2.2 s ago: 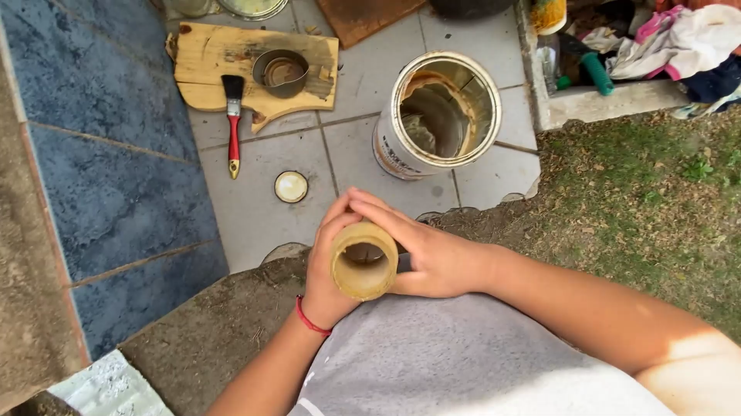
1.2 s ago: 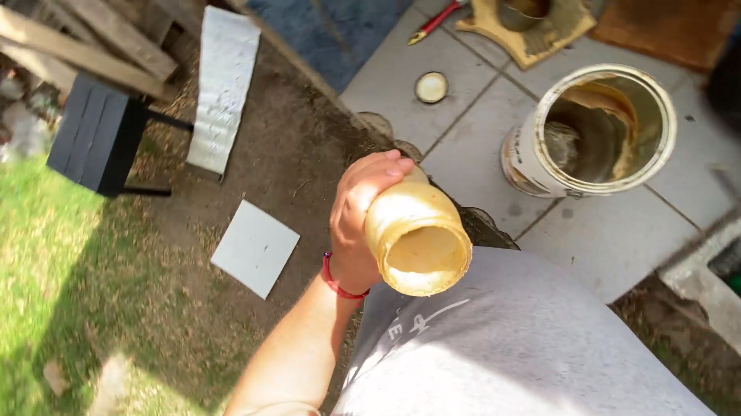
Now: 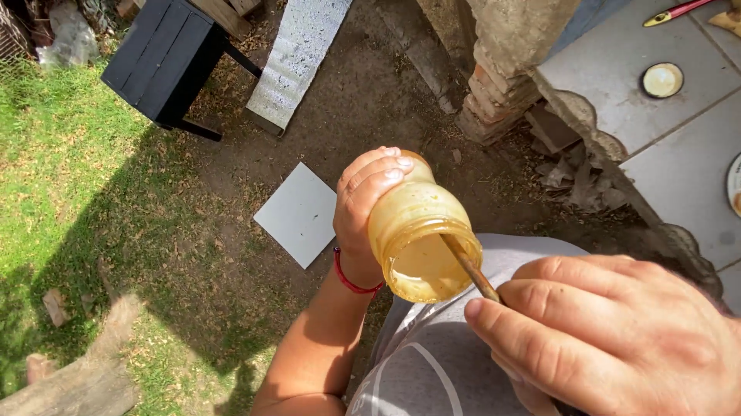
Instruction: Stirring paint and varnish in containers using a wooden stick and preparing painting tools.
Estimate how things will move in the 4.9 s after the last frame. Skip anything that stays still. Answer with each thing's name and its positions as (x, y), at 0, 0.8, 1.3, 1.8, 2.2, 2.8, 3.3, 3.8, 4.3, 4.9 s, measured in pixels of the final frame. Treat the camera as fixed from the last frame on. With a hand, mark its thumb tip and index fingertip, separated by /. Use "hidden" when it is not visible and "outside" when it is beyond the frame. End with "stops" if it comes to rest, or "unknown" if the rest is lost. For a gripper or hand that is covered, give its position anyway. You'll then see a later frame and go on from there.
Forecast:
small yellow-stained glass jar: (421, 231) (291, 164) (281, 157) (287, 156) (279, 138) (237, 140) (215, 66) outside outside outside
long thin brown stirring stick: (484, 284) (300, 215) (265, 176) (340, 220) (344, 184) (251, 160) (280, 84) outside outside outside
left hand: (425, 209)/(402, 174) (298, 142)/(272, 104) (273, 116)/(263, 96) (280, 118)/(268, 92) (288, 119)/(258, 81) (237, 117)/(209, 88) (218, 51)/(185, 21) outside outside outside
right hand: (510, 365)/(479, 313) (283, 268)/(306, 265) (246, 236)/(269, 223) (346, 288)/(361, 288) (390, 234)/(387, 252) (259, 199)/(276, 220) (323, 97)/(312, 112) outside outside outside

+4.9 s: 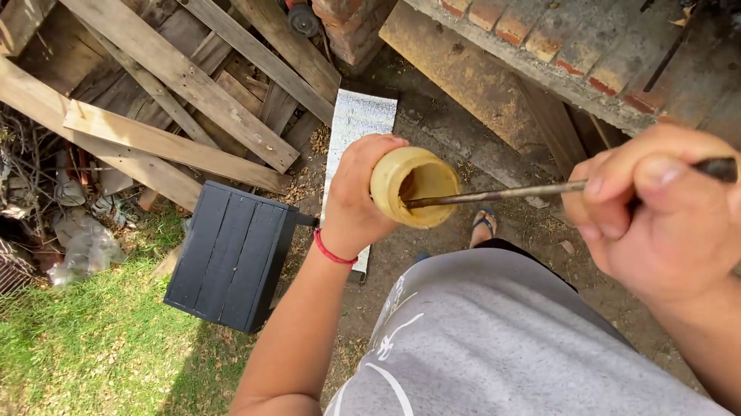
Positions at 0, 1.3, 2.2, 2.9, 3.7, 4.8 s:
small yellow-stained glass jar: (415, 186) outside outside outside outside outside
long thin brown stirring stick: (533, 191) outside outside outside hidden outside
left hand: (422, 186)/(400, 146) outside outside outside outside outside
right hand: (642, 162)/(603, 194) outside outside outside outside outside

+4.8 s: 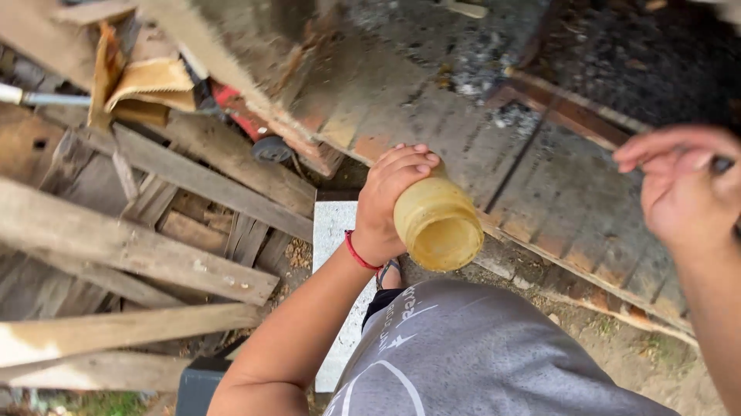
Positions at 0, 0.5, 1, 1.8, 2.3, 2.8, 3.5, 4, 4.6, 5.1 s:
small yellow-stained glass jar: (437, 220) (577, 255) (610, 292) (574, 250) (559, 232) (539, 210) (503, 187) (457, 208) (375, 218) (415, 218)
long thin brown stirring stick: (602, 112) (676, 389) outside outside outside (696, 286) (714, 213) hidden hidden (583, 131)
left hand: (447, 221)/(431, 174) (587, 259)/(589, 215) (619, 280)/(620, 251) (581, 243)/(582, 211) (567, 240)/(565, 192) (548, 217)/(544, 173) (522, 202)/(503, 155) (477, 207)/(449, 166) (399, 220)/(357, 178) (444, 214)/(412, 180)
right hand: (701, 157)/(655, 142) outside outside outside outside outside outside (641, 25)/(651, 46) (503, 13)/(487, 1) (579, 183)/(567, 165)

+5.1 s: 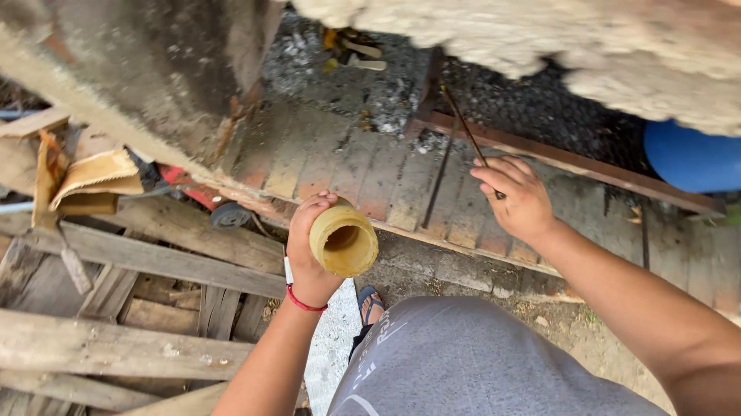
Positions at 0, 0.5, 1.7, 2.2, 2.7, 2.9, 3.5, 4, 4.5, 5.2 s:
small yellow-stained glass jar: (343, 239) (488, 289) outside outside outside outside outside outside outside outside
long thin brown stirring stick: (472, 141) (634, 281) hidden hidden outside outside outside outside outside outside
left hand: (369, 231)/(331, 207) (505, 293)/(493, 260) outside outside outside outside outside outside outside outside
right hand: (482, 182)/(470, 170) (637, 335)/(621, 312) unknown

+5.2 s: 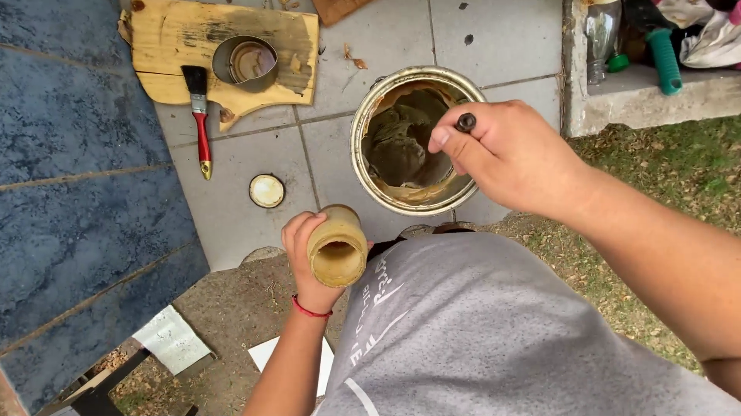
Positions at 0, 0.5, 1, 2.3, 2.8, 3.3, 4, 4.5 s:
small yellow-stained glass jar: (337, 246) (343, 246) (333, 230) (322, 166) (319, 128) stops
long thin brown stirring stick: (463, 125) (456, 150) (443, 153) (519, 164) (482, 166) (444, 127) (469, 155) (454, 130)
left hand: (373, 249)/(324, 219) (378, 243)/(329, 215) (348, 227)/(322, 205) (340, 181)/(309, 146) (344, 138)/(313, 107) (334, 161)/(278, 126) (390, 198)/(346, 150) (387, 198)/(345, 150)
right hand: (436, 135)/(435, 157) (471, 141)/(457, 158) (457, 161)/(452, 172) (623, 190)/(579, 180) (505, 198)/(496, 203) (462, 152)/(447, 142) (449, 163)/(427, 156) (444, 134)/(429, 118)

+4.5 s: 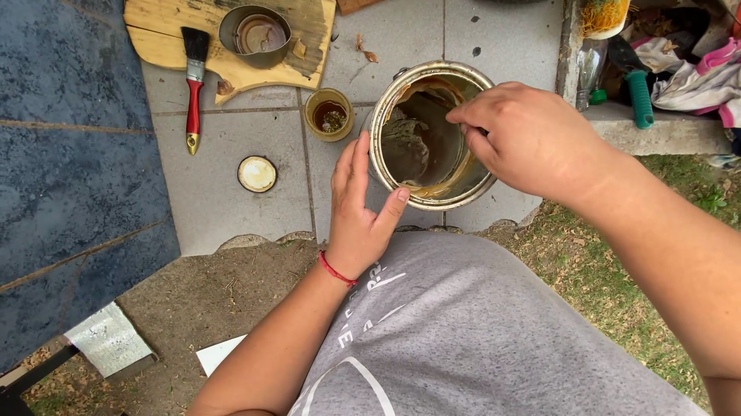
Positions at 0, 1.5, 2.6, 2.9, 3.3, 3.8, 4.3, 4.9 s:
long thin brown stirring stick: (477, 129) hidden hidden (461, 153) (452, 179) (468, 181) hidden hidden
right hand: (469, 131)/(451, 115) (470, 125)/(472, 126) (504, 139)/(501, 147) (499, 159)/(475, 163) (498, 176)/(474, 183) (538, 208)/(491, 192) (509, 167)/(498, 170) (475, 155)/(473, 150)

